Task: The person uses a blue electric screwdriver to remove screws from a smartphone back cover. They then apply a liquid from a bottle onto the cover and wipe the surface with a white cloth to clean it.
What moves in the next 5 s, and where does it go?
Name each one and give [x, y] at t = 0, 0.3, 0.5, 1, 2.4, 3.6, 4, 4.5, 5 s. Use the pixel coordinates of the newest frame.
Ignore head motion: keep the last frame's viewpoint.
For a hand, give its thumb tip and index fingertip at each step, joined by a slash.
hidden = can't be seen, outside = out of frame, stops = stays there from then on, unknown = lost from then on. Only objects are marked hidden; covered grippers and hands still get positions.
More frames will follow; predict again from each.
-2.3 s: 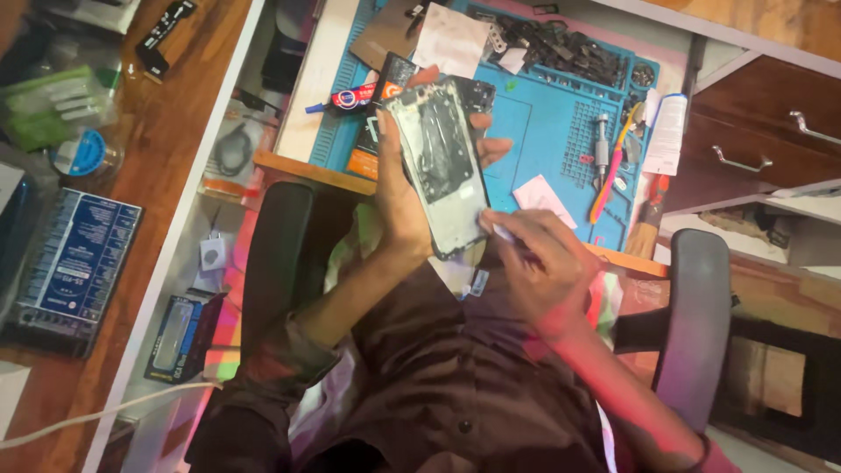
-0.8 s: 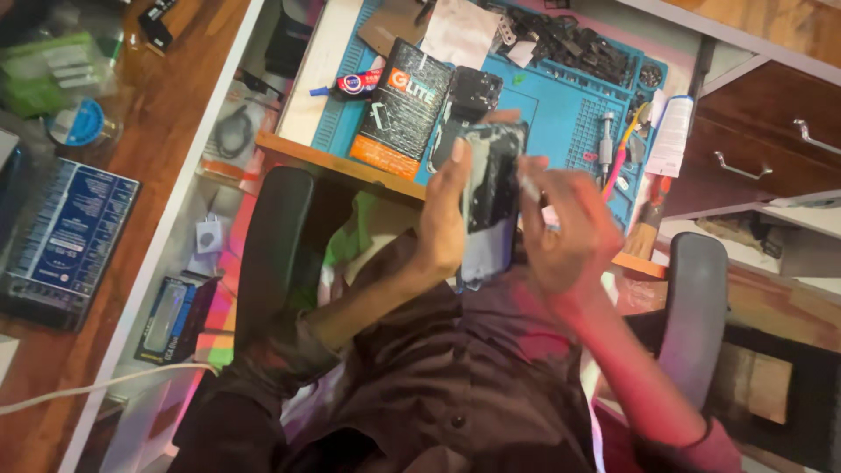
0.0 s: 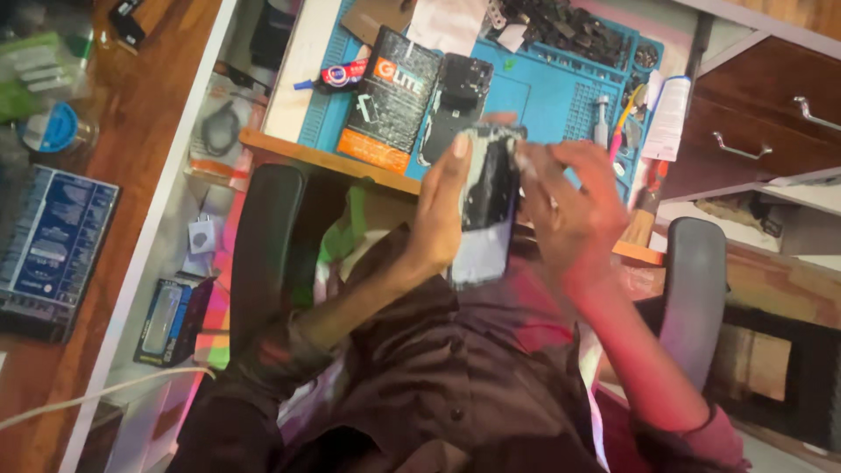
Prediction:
opened smartphone body: [485, 205] [478, 200] [480, 207] [484, 207] [498, 218] [542, 189] [560, 194] [550, 196] [555, 202]
small crumpled white cloth: [522, 160] [504, 177] [503, 177] [510, 180] [536, 217] hidden hidden hidden hidden
left hand: [454, 139]/[504, 118] [451, 139]/[501, 124] [450, 142]/[500, 127] [449, 147]/[499, 129] [453, 164]/[524, 143] [591, 213]/[534, 119] [559, 166]/[549, 109] [563, 165]/[541, 107] [565, 186]/[539, 112]
right hand: [525, 172]/[527, 151] [517, 180]/[516, 162] [516, 189]/[514, 171] [530, 194]/[522, 168] [536, 219]/[551, 201] [547, 231]/[532, 220] [561, 225]/[556, 195] [545, 231]/[553, 228] [538, 232]/[550, 217]

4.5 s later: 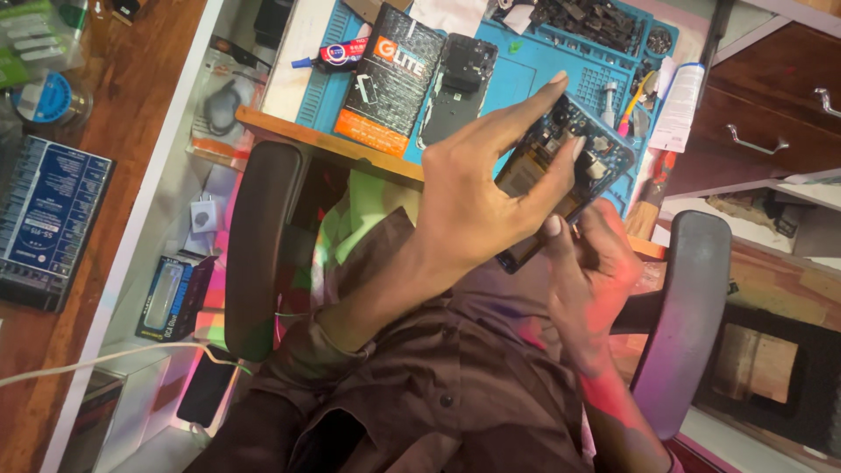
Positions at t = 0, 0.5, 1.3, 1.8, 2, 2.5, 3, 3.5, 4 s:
opened smartphone body: [559, 184] [563, 191] [564, 191] [558, 185] [561, 182] [555, 188] [502, 190] [509, 214] [512, 229]
small crumpled white cloth: hidden hidden hidden hidden hidden hidden [516, 206] [570, 130] [568, 150]
left hand: [574, 150]/[553, 86] [575, 174]/[552, 92] [554, 176]/[554, 107] [563, 152]/[554, 100] [560, 145]/[553, 98] [560, 155]/[553, 109] [466, 146]/[507, 75] [466, 137]/[548, 115] [484, 159]/[553, 132]
right hand: [551, 220]/[560, 218] [544, 222]/[557, 206] [543, 220]/[555, 212] [553, 220]/[569, 196] [554, 221]/[571, 201] [550, 228]/[552, 243] [536, 217]/[543, 173] [576, 148]/[589, 126] [577, 165]/[571, 144]

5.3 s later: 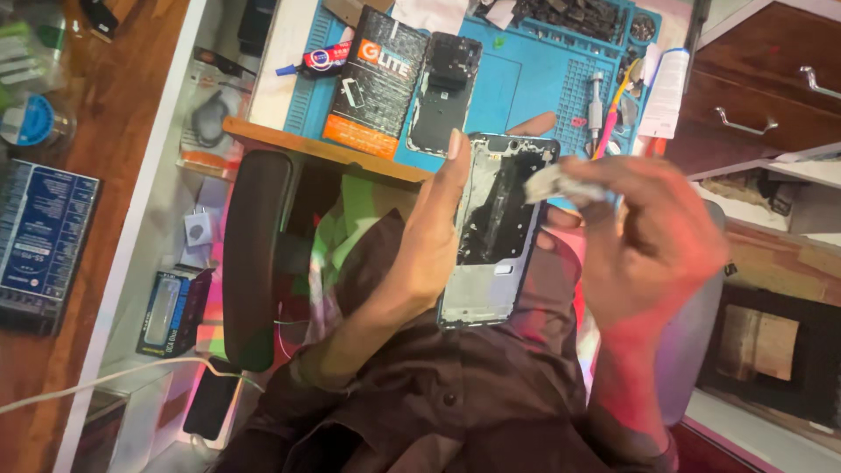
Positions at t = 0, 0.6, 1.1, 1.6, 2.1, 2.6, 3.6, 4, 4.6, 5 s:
opened smartphone body: [495, 230] [480, 235] [481, 227] [504, 242] [495, 248] [477, 234] [494, 239] [490, 238] [468, 219] [473, 225]
small crumpled white cloth: [555, 185] [480, 214] [479, 215] [541, 173] [525, 171] [529, 159] [609, 164] [550, 173] [483, 231] [500, 181]
left hand: [451, 132]/[547, 125] [453, 140]/[530, 142] [441, 135]/[526, 135] [489, 161]/[548, 186] [489, 173]/[516, 185] [454, 145]/[520, 195] [457, 142]/[550, 156] [458, 145]/[543, 145] [431, 135]/[509, 131] [432, 133]/[510, 131]
right hand: [583, 193]/[578, 161] [498, 227]/[495, 211] [517, 240]/[507, 213] [558, 172]/[551, 156] [553, 172]/[541, 149] [533, 162]/[533, 140] [619, 161]/[625, 145] [566, 184]/[570, 158] [510, 229]/[500, 205] [520, 204]/[505, 180]

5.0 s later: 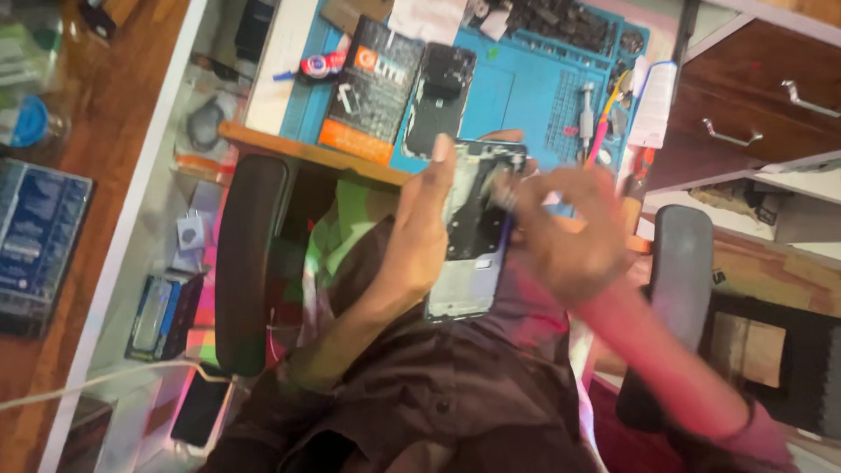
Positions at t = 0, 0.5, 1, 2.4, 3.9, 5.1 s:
opened smartphone body: [474, 230] [480, 234] [476, 246] [483, 230] [475, 235] [493, 227]
small crumpled white cloth: [501, 188] [463, 232] [484, 170] [471, 215] [464, 207] [475, 234]
left hand: [436, 141]/[510, 140] [446, 168]/[498, 170] [448, 157]/[520, 194] [458, 136]/[534, 140] [455, 141]/[519, 149] [464, 141]/[531, 148]
right hand: [519, 211]/[506, 187] [489, 231]/[475, 207] [491, 193]/[479, 176] [496, 230]/[470, 217] [467, 227]/[468, 211] [482, 251]/[477, 239]

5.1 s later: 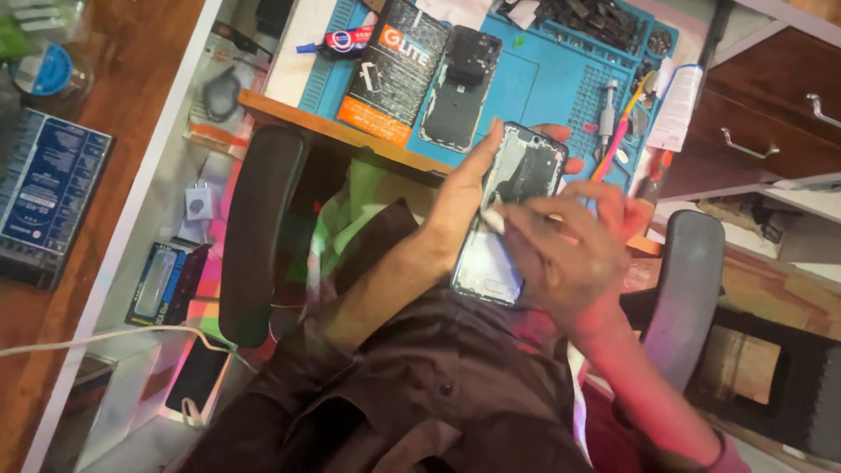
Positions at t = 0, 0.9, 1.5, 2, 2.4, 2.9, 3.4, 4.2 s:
opened smartphone body: [509, 213] [508, 171] [505, 172] [475, 164] [481, 163] [476, 167] [477, 166] [493, 183]
small crumpled white cloth: [493, 218] [475, 258] [479, 225] [473, 232] [498, 206] [482, 227] [477, 236] [604, 184]
left hand: [488, 122]/[554, 135] [476, 78]/[538, 84] [460, 76]/[536, 70] [416, 88]/[483, 66] [421, 96]/[487, 72] [412, 100]/[478, 75] [414, 98]/[481, 76] [438, 83]/[523, 80]
right hand: [498, 236]/[496, 222] [519, 245]/[490, 237] [511, 220]/[507, 206] [502, 233]/[497, 207] [514, 230]/[508, 200] [511, 233]/[498, 204] [510, 229]/[496, 209] [626, 205]/[614, 168]

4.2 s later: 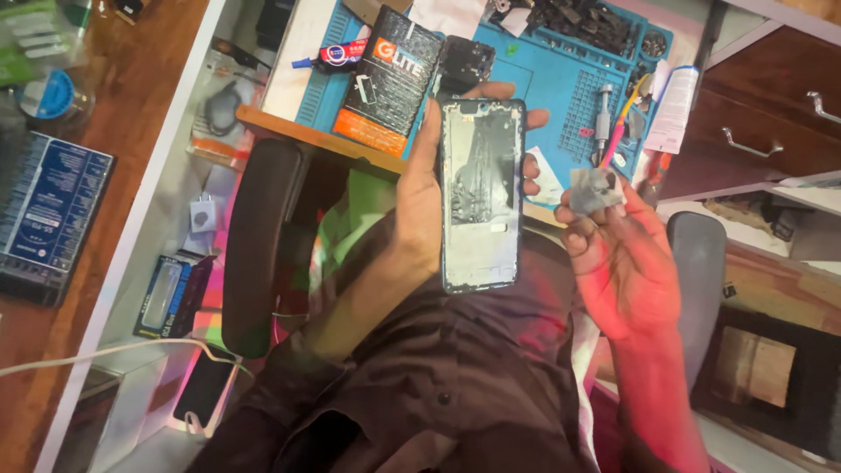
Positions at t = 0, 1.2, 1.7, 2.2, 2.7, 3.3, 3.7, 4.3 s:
opened smartphone body: [482, 194] [491, 192] [481, 178] [486, 183] [504, 197] [504, 224] [492, 230] [491, 240]
small crumpled white cloth: [594, 192] [517, 217] [507, 215] [503, 217] [494, 219] [507, 148] [474, 216] [474, 219]
left hand: [425, 101]/[507, 95] [427, 98]/[512, 86] [408, 94]/[487, 76] [411, 98]/[491, 82] [456, 101]/[539, 103] [480, 143]/[530, 159] [478, 141]/[543, 153] [478, 153]/[538, 170]
right hand: [617, 212]/[604, 176] [542, 231]/[535, 209] [542, 238]/[527, 215] [518, 244]/[507, 219] [511, 247]/[495, 223] [514, 171]/[520, 153] [493, 234]/[484, 210] [496, 227]/[489, 209]

